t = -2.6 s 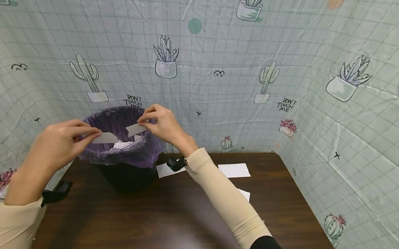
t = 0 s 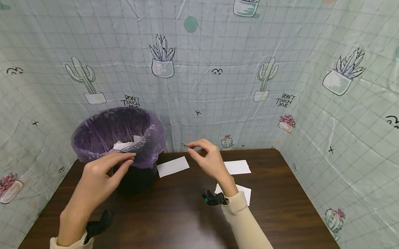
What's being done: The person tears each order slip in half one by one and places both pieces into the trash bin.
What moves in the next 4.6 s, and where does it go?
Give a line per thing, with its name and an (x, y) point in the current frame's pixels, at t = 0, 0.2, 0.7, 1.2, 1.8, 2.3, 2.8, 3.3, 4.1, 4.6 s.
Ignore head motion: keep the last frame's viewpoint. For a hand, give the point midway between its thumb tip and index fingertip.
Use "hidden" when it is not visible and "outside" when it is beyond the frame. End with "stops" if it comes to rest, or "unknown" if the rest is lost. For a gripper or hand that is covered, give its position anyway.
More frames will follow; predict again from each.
white paper order slip: (238, 193) (238, 193) (238, 193) (226, 188) (226, 189) (224, 188) (218, 190) (216, 188) (207, 195) (205, 198)
left hand: (136, 159) (158, 169) (193, 183) (203, 189) (203, 191) (204, 193) stops
right hand: (189, 149) (195, 160) (210, 179) (224, 185) (232, 194) (230, 194) (224, 193) (223, 195) (211, 196) (208, 196)

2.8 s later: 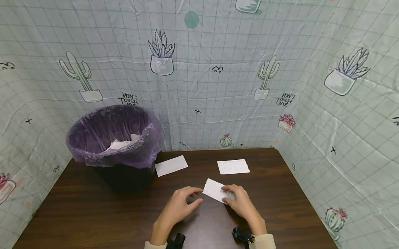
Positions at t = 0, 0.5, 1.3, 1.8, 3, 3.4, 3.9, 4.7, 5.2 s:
white paper order slip: (218, 192) (216, 189) (208, 198) (206, 201) (199, 204) (199, 206) (189, 203) (192, 202) (193, 202)
left hand: (204, 194) (203, 195) (203, 195) (203, 196) (198, 195) (198, 196) (194, 192) (190, 191) (189, 193)
right hand: (223, 193) (222, 195) (210, 196) (207, 196) (201, 195) (200, 196) (200, 195) (206, 191) (207, 191)

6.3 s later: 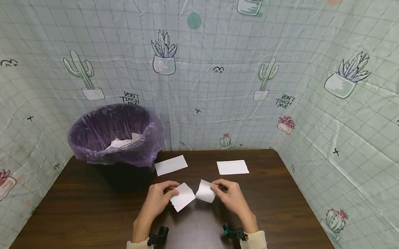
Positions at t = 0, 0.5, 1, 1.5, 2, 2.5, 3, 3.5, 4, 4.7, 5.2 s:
white paper order slip: (194, 196) (178, 195) (161, 187) (126, 168) (100, 144) (94, 137) (93, 144) (101, 142) (98, 140) hidden hidden
torn half of white paper slip: hidden (206, 186) (187, 174) (162, 142) (141, 121) (132, 131) (136, 131) (132, 129) (131, 134) hidden hidden
left hand: (182, 187) (177, 187) (158, 185) (123, 163) (97, 137) (94, 129) (92, 138) (100, 135) (98, 134) (133, 144) (161, 176)
right hand: (212, 185) (214, 182) (195, 169) (171, 137) (151, 115) (141, 125) (145, 126) (143, 124) (140, 122) (175, 126) (187, 152)

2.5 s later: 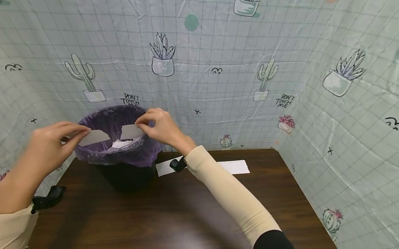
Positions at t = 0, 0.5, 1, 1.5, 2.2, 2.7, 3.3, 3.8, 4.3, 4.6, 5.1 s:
white paper order slip: (94, 138) (93, 145) (102, 142) (99, 141) hidden hidden hidden hidden hidden hidden hidden
white paper order slip: (170, 166) (170, 166) (170, 166) (170, 166) (170, 166) (170, 166) (170, 166) (171, 168) (173, 171) (174, 170) (181, 181)
left hand: (95, 130) (92, 138) (101, 135) (98, 135) (132, 144) (161, 176) (169, 177) (173, 177) (175, 178) (174, 176) (181, 179)
right hand: (140, 125) (145, 127) (143, 124) (139, 123) (174, 127) (187, 153) (179, 165) (177, 168) (181, 168) (182, 169) (184, 179)

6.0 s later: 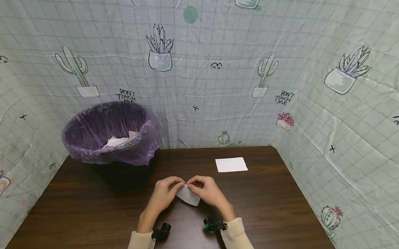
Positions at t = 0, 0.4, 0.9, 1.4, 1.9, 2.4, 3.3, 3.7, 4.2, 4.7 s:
right hand: (188, 184) (191, 186) (190, 186) (191, 186) (192, 185) (192, 186) (190, 187) (193, 183) (198, 182) (199, 182)

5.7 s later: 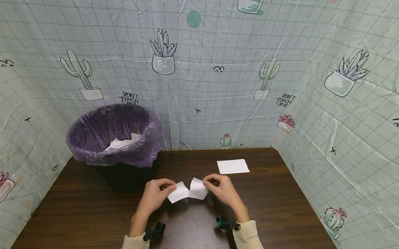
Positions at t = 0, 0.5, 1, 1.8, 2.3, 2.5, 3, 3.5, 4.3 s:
white paper order slip: (188, 192) (188, 191) (188, 191) (188, 190) (172, 191) (172, 191) (166, 188) (157, 183) (122, 157)
torn half of white paper slip: hidden hidden hidden hidden (204, 187) (203, 186) (197, 183) (190, 173) (172, 153)
left hand: (178, 185) (178, 185) (177, 184) (174, 184) (171, 182) (171, 181) (167, 178) (161, 175) (127, 153)
right hand: (205, 182) (205, 182) (206, 182) (207, 181) (210, 178) (209, 179) (203, 174) (194, 164) (175, 145)

